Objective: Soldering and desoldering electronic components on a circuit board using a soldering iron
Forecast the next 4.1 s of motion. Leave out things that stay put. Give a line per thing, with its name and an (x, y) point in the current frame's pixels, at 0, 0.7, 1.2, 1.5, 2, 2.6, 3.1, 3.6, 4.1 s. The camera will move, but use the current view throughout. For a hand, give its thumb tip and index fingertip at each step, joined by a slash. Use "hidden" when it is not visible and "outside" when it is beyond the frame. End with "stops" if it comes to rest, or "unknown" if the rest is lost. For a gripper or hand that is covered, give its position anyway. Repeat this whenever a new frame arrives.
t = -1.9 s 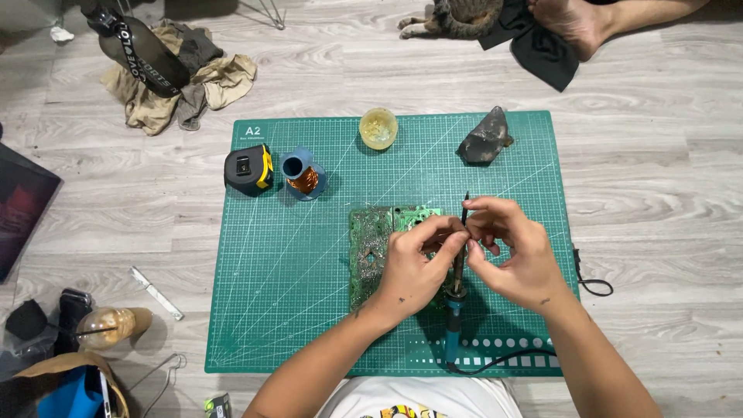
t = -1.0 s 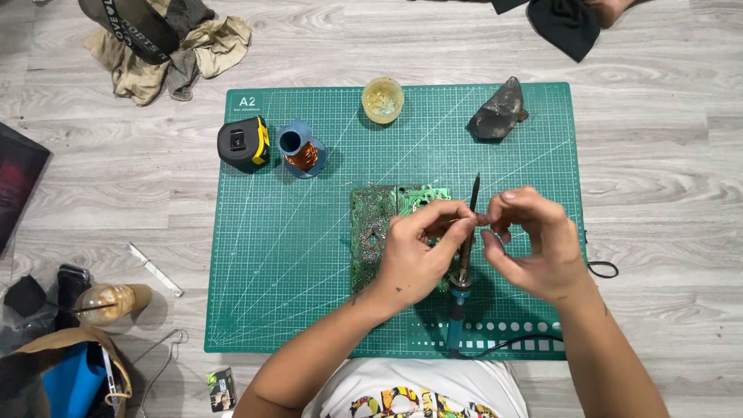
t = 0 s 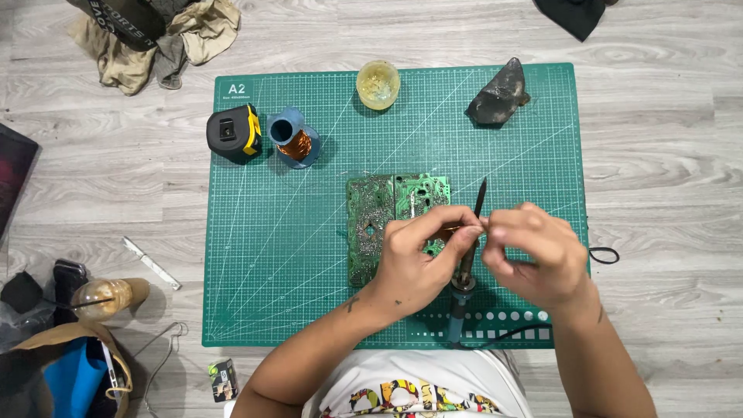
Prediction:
soldering iron with teal handle: (466, 269) (460, 264) (464, 270) (463, 270) (462, 268) (459, 263) (459, 266) (455, 265) (443, 251)
short piece of copper wire: (476, 228) (470, 229) (481, 239) (482, 238) (483, 238) (472, 231) (478, 233) (465, 224) (461, 208)
left hand: (474, 222)/(480, 225) (474, 234)/(475, 223) (479, 251)/(479, 239) (476, 251)/(478, 239) (479, 248)/(478, 234) (472, 238)/(472, 222) (475, 241)/(475, 228) (462, 223)/(469, 219) (451, 207)/(456, 203)
right hand: (486, 225)/(492, 228) (502, 236)/(568, 181) (500, 247)/(527, 161) (496, 247)/(521, 159) (494, 248)/(524, 179) (492, 241)/(537, 204) (486, 242)/(518, 185) (473, 230)/(460, 258) (474, 214)/(486, 151)

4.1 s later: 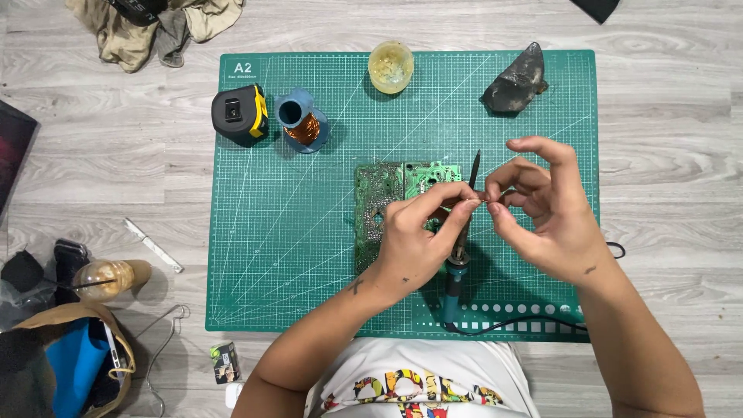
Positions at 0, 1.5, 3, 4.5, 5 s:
soldering iron with teal handle: (460, 246) (455, 241) (457, 248) (469, 231) (475, 225)
short piece of copper wire: (481, 201) (471, 193) (468, 197) (457, 185) (454, 184)
left hand: (471, 200)/(476, 196) (464, 201)/(468, 190) (464, 204)/(470, 195) (445, 183)/(449, 180) (436, 182)/(443, 176)
right hand: (492, 207)/(512, 140) (487, 203)/(482, 192) (479, 200)/(484, 198) (461, 218)/(458, 185) (460, 207)/(470, 177)

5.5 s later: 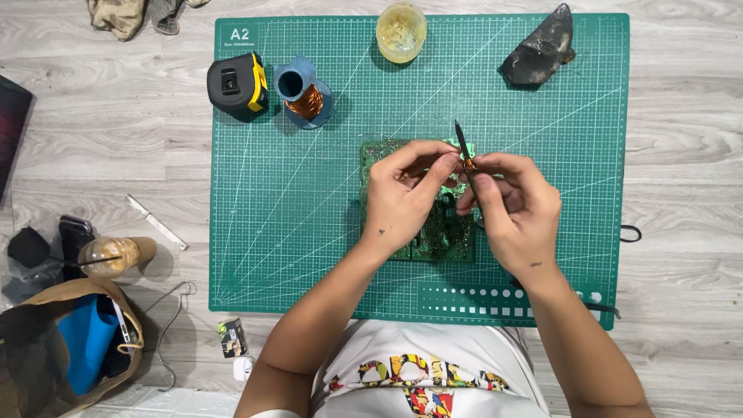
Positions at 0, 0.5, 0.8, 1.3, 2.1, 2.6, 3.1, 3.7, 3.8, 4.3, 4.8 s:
left hand: (449, 158)/(454, 152) (453, 167)/(458, 149) (448, 159)/(455, 155) (449, 167)/(456, 158) (448, 170)/(454, 164) (451, 156)/(452, 149) (448, 161)/(452, 154) (454, 163)/(456, 156) (454, 162)/(456, 157) (463, 166)/(459, 162) (463, 171)/(456, 171)
right hand: (481, 177)/(477, 160) (481, 167)/(479, 167) (483, 166)/(478, 167) (483, 167)/(479, 165) (480, 167)/(474, 164) (483, 164)/(482, 147) (480, 169)/(475, 146) (485, 162)/(482, 151) (484, 161)/(481, 148) (477, 158)/(473, 156) (494, 161)/(502, 149)

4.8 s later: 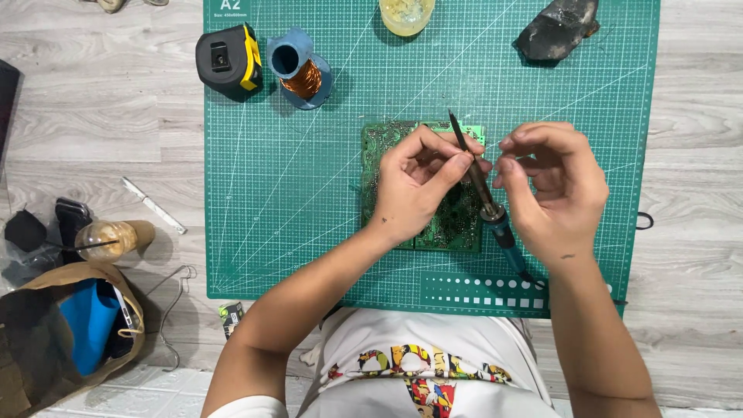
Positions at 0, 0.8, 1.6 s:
left hand: (471, 159)/(464, 158) (469, 176)/(452, 170) (469, 180)/(454, 176)
right hand: (506, 149)/(516, 136) (487, 182)/(513, 131) (481, 190)/(470, 202)

